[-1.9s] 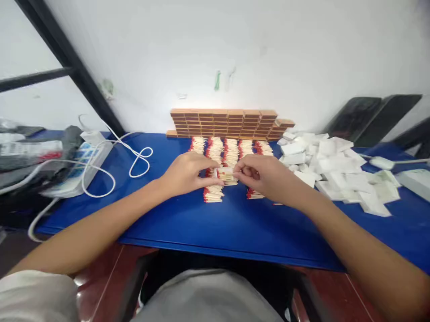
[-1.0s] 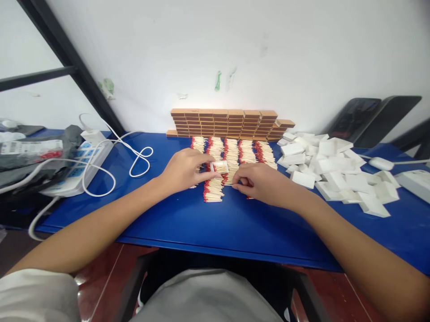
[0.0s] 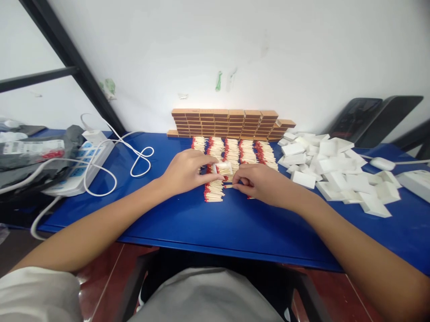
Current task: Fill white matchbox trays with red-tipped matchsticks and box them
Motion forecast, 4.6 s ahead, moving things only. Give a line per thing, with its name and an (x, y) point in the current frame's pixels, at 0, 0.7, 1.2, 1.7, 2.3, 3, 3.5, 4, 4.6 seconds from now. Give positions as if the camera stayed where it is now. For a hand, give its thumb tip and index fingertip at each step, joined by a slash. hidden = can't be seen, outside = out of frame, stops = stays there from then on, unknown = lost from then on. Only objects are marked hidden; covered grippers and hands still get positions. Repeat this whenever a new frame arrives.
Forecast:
white matchbox tray: (224, 168) (223, 168) (225, 176) (225, 170) (223, 170) (222, 168) (226, 176) (222, 167) (226, 177)
left hand: (223, 178)/(217, 163) (223, 178)/(216, 163) (229, 189)/(224, 171) (224, 182)/(220, 165) (223, 180)/(218, 164) (221, 179)/(216, 163) (228, 189)/(225, 171) (223, 178)/(217, 163) (228, 189)/(223, 173)
right hand: (237, 184)/(237, 189) (238, 185)/(241, 191) (234, 174)/(234, 176) (237, 175)/(237, 177) (236, 184)/(235, 187) (243, 183)/(242, 187) (232, 175)/(232, 176) (239, 184)/(238, 188) (232, 175)/(234, 178)

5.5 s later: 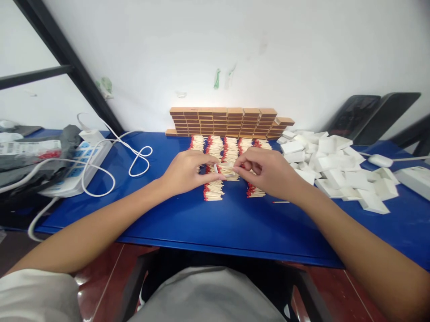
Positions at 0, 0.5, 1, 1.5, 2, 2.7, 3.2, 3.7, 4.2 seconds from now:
left hand: (225, 180)/(219, 164) (222, 172)/(214, 160) (221, 173)/(214, 161) (221, 175)/(215, 161) (222, 176)/(214, 163) (223, 182)/(219, 166) (227, 184)/(220, 169) stops
right hand: (237, 168)/(239, 171) (239, 182)/(240, 186) (239, 185)/(242, 188) (239, 186)/(243, 189) (238, 186)/(237, 188) (236, 173)/(239, 175) (232, 175)/(234, 179) (232, 175)/(232, 180) (234, 178)/(238, 183)

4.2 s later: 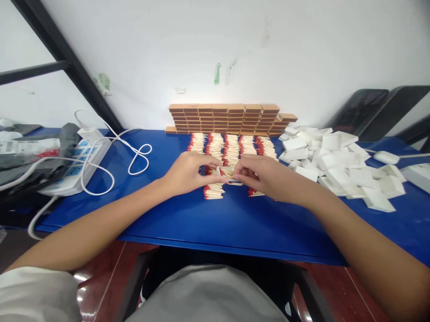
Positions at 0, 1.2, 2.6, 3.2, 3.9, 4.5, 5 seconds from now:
white matchbox tray: (226, 172) (226, 170) (223, 165) (227, 173) (224, 164) stops
left hand: (229, 183)/(222, 170) (228, 183)/(223, 167) (223, 175)/(216, 161) (229, 185)/(223, 169) (225, 174)/(218, 161) (222, 171)/(215, 158) (222, 172)/(215, 159)
right hand: (234, 176)/(239, 181) (237, 169)/(236, 172) (244, 185)/(246, 189) (236, 172)/(237, 175) (240, 172)/(242, 175) (240, 182)/(242, 187) (242, 184)/(246, 189)

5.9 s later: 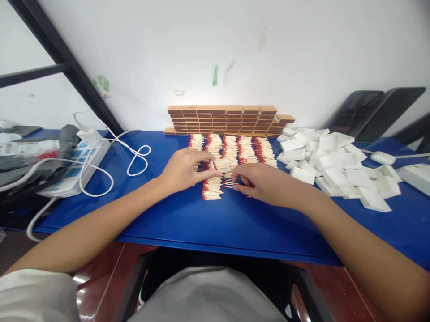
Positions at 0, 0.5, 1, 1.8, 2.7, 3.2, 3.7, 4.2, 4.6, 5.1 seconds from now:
white matchbox tray: (221, 165) (221, 167) (221, 167) (221, 167) (226, 172) (228, 171) (221, 162) (222, 163) (223, 164) (225, 169)
left hand: (221, 175)/(214, 161) (222, 175)/(215, 162) (221, 176)/(215, 162) (222, 177)/(215, 163) (226, 184)/(222, 168) (227, 183)/(222, 167) (221, 170)/(215, 158) (221, 172)/(215, 159) (223, 175)/(216, 160) (224, 181)/(220, 165)
right hand: (237, 185)/(237, 187) (237, 186)/(240, 191) (238, 187)/(239, 191) (238, 189)/(240, 190) (235, 169)/(238, 172) (235, 167)/(236, 168) (233, 183)/(236, 184) (236, 182)/(241, 187) (238, 185)/(239, 189) (235, 170)/(240, 173)

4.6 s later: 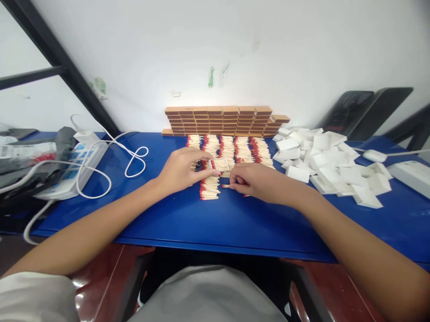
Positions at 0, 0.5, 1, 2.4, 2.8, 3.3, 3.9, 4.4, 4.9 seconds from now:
white matchbox tray: (220, 165) (222, 170) (223, 173) (216, 160) (216, 161) (216, 161) (218, 165) (224, 174) (224, 173)
red-tipped matchstick: (227, 186) (228, 187) (228, 187) (228, 187) (228, 187) (227, 186) (224, 170) hidden hidden
left hand: (220, 175)/(213, 160) (221, 182)/(217, 166) (223, 186)/(221, 168) (218, 166)/(210, 157) (218, 168)/(211, 158) (218, 168)/(210, 158) (219, 176)/(213, 161) (224, 184)/(220, 170) (225, 185)/(221, 170)
right hand: (235, 185)/(236, 189) (232, 170)/(236, 173) (230, 171)/(231, 174) (233, 179)/(236, 184) (233, 179)/(233, 183) (234, 185)/(235, 188) (230, 169)/(235, 173) (228, 169)/(228, 171) (230, 168)/(230, 170)

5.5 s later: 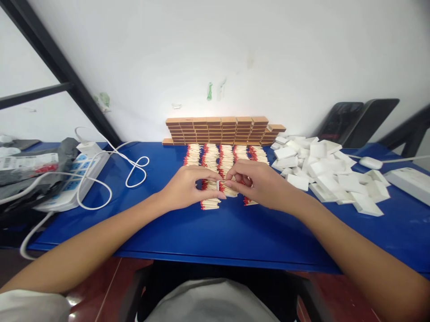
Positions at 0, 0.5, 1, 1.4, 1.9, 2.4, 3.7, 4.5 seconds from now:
left hand: (227, 199)/(224, 183) (224, 190)/(219, 175) (225, 192)/(220, 179) (225, 195)/(221, 181) (224, 191)/(219, 177) (225, 191)/(219, 177) (224, 189)/(218, 174) (226, 194)/(221, 180)

